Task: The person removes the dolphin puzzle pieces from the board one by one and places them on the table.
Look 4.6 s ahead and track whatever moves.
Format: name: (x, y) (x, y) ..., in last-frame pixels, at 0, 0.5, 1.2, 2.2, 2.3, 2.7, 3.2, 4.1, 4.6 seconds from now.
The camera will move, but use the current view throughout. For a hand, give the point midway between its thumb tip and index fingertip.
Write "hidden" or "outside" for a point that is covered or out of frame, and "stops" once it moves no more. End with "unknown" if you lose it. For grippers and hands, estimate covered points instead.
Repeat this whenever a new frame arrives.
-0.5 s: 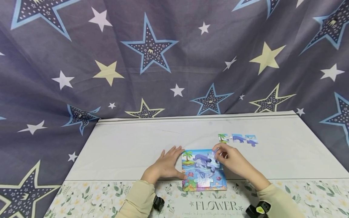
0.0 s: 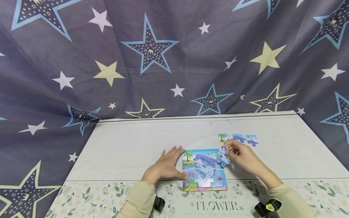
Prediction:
dolphin body puzzle piece: (223, 158) (233, 155) (241, 153) stops
right hand: (221, 150) (231, 145) (237, 143) (238, 143) (238, 143) (237, 144) (224, 152) (209, 166) (209, 166)

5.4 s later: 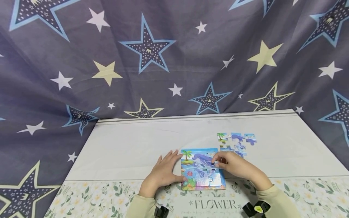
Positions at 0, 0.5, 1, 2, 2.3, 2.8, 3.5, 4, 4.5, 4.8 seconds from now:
light blue sea edge puzzle piece: (212, 168) (217, 165) (232, 154) (255, 151) stops
right hand: (209, 163) (215, 158) (230, 150) (252, 144) (254, 146) (255, 146) (234, 145) (213, 152) (196, 166) (190, 174)

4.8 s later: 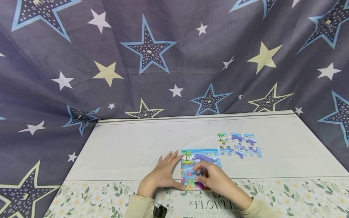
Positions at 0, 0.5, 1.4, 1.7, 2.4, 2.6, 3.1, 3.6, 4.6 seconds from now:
pink fish and green coral corner puzzle piece: (189, 180) (189, 180) (190, 179) (190, 178) (190, 178) (190, 179) (190, 178) (197, 174) (218, 161)
right hand: (190, 174) (187, 177) (186, 177) (186, 177) (187, 172) (188, 172) (188, 170) (194, 165) (217, 154)

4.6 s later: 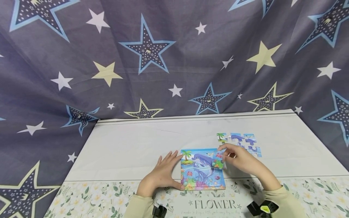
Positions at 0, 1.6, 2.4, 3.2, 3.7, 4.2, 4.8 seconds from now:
pink fish and green coral corner puzzle piece: (218, 161) (228, 163) stops
right hand: (216, 153) (224, 157) (219, 154) (201, 165) (196, 174) (196, 178) (196, 180)

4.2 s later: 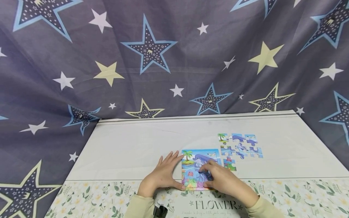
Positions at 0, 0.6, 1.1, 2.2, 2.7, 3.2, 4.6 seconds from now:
dolphin tail and purple coral puzzle piece: (201, 180) (201, 180) (202, 181) (215, 177) (232, 166) (241, 160) (245, 166)
right hand: (197, 179) (197, 180) (198, 177) (209, 172) (226, 161) (236, 155) (241, 161)

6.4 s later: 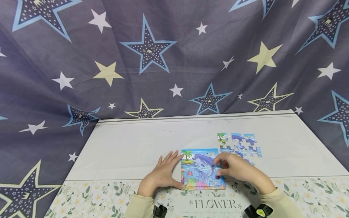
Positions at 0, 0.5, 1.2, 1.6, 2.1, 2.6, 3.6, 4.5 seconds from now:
blue corner puzzle piece with red fish: (216, 179) (216, 177) (214, 177) (215, 178) (219, 174) (233, 166) (251, 162) (260, 163)
right hand: (211, 168) (207, 175) (209, 177) (210, 172) (214, 167) (227, 160) (247, 155) (255, 157)

